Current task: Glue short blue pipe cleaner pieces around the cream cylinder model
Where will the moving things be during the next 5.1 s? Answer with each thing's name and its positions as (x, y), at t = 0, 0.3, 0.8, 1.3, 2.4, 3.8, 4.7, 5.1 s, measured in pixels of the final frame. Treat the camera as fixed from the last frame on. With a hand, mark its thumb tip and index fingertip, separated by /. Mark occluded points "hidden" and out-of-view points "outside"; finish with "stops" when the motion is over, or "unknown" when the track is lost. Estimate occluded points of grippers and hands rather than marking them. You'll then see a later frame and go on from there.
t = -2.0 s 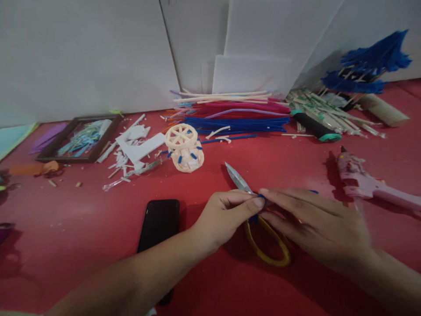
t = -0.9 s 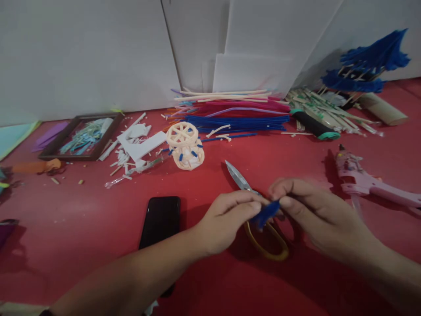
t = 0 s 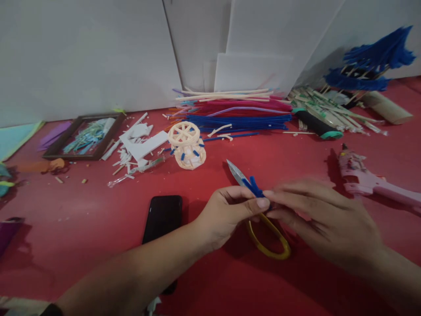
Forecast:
scissors with yellow and red handles: (257, 202) (257, 202) (257, 202) (257, 202) (305, 227) (331, 252) (326, 248) (273, 250)
short folded blue pipe cleaner piece: (258, 191) (258, 192) (263, 195) (283, 224) (223, 182) (247, 207) (225, 186) (225, 184)
left hand: (277, 202)/(261, 207) (280, 206)/(262, 210) (288, 212)/(265, 215) (299, 239)/(287, 246) (229, 190)/(223, 177) (254, 222)/(257, 189) (236, 191)/(229, 172) (237, 189)/(227, 180)
right hand: (276, 203)/(262, 198) (276, 210)/(260, 203) (275, 200)/(262, 194) (281, 208)/(276, 219) (338, 246)/(321, 232) (336, 269)/(329, 251) (317, 263)/(337, 264) (308, 243)/(284, 244)

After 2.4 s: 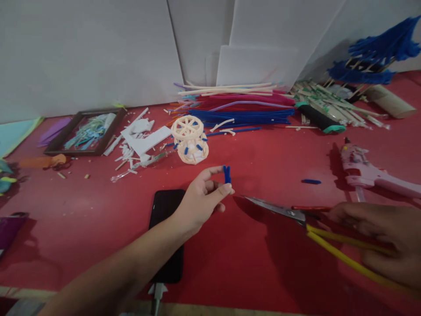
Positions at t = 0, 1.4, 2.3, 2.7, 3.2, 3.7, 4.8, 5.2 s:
scissors with yellow and red handles: (307, 220) (332, 244) (327, 239) (276, 241) stops
short folded blue pipe cleaner piece: (227, 176) (251, 200) (230, 180) (229, 178) (228, 181) (236, 190) (242, 201) (241, 201)
short thin blue pipe cleaner piece: (311, 182) (311, 182) (311, 182) (311, 182) (309, 182) (308, 182) (249, 212) (249, 212)
left hand: (233, 185)/(226, 171) (259, 214)/(261, 183) (240, 185)/(232, 166) (241, 182)/(231, 174) (240, 187)/(231, 177) (241, 192)/(238, 184) (240, 207)/(245, 202) (241, 205)/(245, 199)
right hand: (339, 238)/(323, 224) (337, 260)/(330, 243) (318, 254)/(338, 255) (311, 234)/(287, 235) (254, 166)/(244, 170) (307, 170)/(296, 165) (246, 122)/(244, 118) unknown

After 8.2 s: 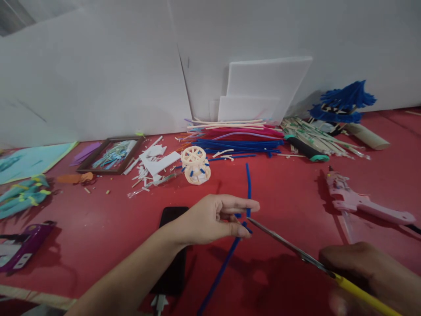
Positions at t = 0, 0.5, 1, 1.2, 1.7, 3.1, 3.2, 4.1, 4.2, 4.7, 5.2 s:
scissors with yellow and red handles: (326, 269) (286, 221) (282, 219) stops
long blue pipe cleaner: (235, 244) (239, 259) (255, 259) (238, 247) (250, 234) (252, 235) (253, 235) (250, 264) (249, 270) (237, 262) (257, 228)
blue pipe cleaner length: (249, 189) (249, 186) (275, 208) (268, 239) (257, 250) (260, 238) (261, 236) (259, 268) (256, 274) (240, 265) hidden
left hand: (253, 237)/(259, 206) (261, 232)/(262, 199) (268, 220)/(258, 188) (251, 199)/(235, 175) (259, 211)/(239, 197) (249, 201)/(247, 199) (250, 202)/(248, 199) (273, 241)/(268, 243) (276, 249)/(270, 251) (273, 240)/(268, 255) (261, 228)/(253, 231)
right hand: (313, 287)/(342, 297) (301, 236)/(291, 230) (264, 219)/(268, 240) (249, 210)/(247, 239) (245, 219)/(253, 248) (252, 228)/(277, 252) (252, 226)/(278, 252) (263, 220)/(252, 215) (261, 228)/(249, 224) (262, 227)/(267, 240) (262, 212)/(262, 221)

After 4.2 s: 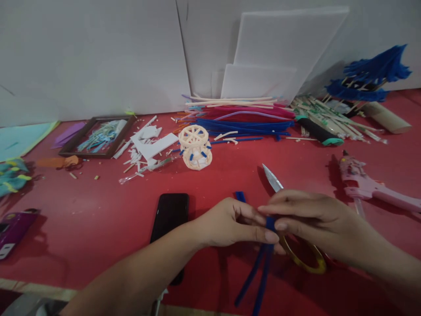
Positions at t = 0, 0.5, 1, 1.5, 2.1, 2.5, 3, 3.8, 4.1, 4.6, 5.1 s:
short thin blue pipe cleaner piece: hidden hidden hidden (254, 207) (265, 203) (269, 204) hidden hidden hidden hidden hidden
long blue pipe cleaner: (256, 263) (241, 253) (263, 216) (238, 216) (247, 235) (251, 240) (241, 253) (233, 187) (228, 182) (234, 176) (231, 177)
blue pipe cleaner length: (265, 268) (244, 255) hidden hidden hidden hidden (242, 263) (236, 185) (230, 176) (240, 171) (235, 172)
left hand: (290, 242)/(279, 242) (285, 231)/(274, 244) (267, 216)/(258, 219) (256, 186)/(244, 192) (281, 208)/(258, 213) (284, 214)/(263, 216) (280, 228)/(274, 237) (264, 196)/(256, 196) (268, 199)/(256, 199) (270, 203)/(257, 204) (270, 201)/(256, 202)
right hand: (271, 218)/(255, 212) (270, 215)/(274, 229) (269, 199)/(268, 209) (261, 204)/(263, 214) (263, 207)/(266, 217) (265, 208)/(259, 192) (276, 222)/(275, 230) (266, 201)/(263, 207) (269, 203)/(264, 204) (268, 204)/(263, 206) (274, 207)/(258, 211)

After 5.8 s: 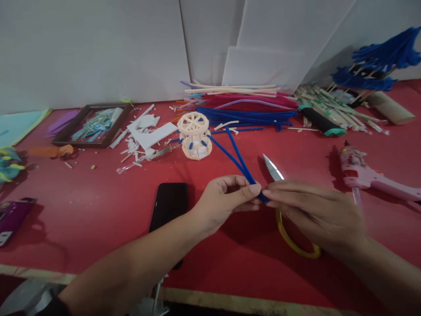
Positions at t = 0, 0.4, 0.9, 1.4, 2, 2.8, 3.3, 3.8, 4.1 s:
long blue pipe cleaner: (238, 166) (239, 168) (239, 172) (232, 170) (238, 167) (241, 169) (246, 167) (248, 160) (255, 154)
blue pipe cleaner length: (244, 165) (244, 166) (243, 168) (235, 166) (241, 159) (243, 159) (252, 159) (256, 152) (271, 143)
left hand: (270, 186)/(252, 193) (272, 190)/(252, 193) (271, 189)/(253, 192) (268, 188)/(252, 189) (273, 192)/(257, 190) (274, 191)/(244, 182) (274, 196)/(244, 182) (279, 202)/(242, 184) (280, 201)/(268, 194)
right hand: (273, 199)/(257, 197) (274, 201)/(256, 199) (274, 201)/(258, 202) (267, 200)/(262, 210) (260, 199)/(267, 211) (270, 201)/(262, 206) (269, 212)/(256, 214) (268, 206)/(262, 218) (268, 211)/(265, 220)

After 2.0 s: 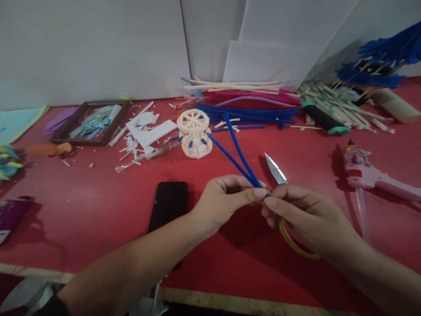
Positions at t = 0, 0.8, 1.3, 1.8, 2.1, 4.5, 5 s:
long blue pipe cleaner: (239, 167) (242, 169) (247, 166) (249, 160) (257, 153) (284, 176) (282, 177)
blue pipe cleaner length: (242, 158) (244, 158) (253, 158) (257, 151) (274, 141) (305, 176) (298, 172)
left hand: (275, 193)/(258, 190) (276, 192)/(244, 181) (275, 196)/(245, 181) (281, 203)/(243, 184) (282, 202)/(269, 194) (274, 222)/(285, 209) (276, 224)/(288, 207)
right hand: (261, 200)/(268, 211) (271, 202)/(263, 207) (270, 212)/(256, 215) (269, 207)/(263, 219) (269, 212)/(266, 221) unknown

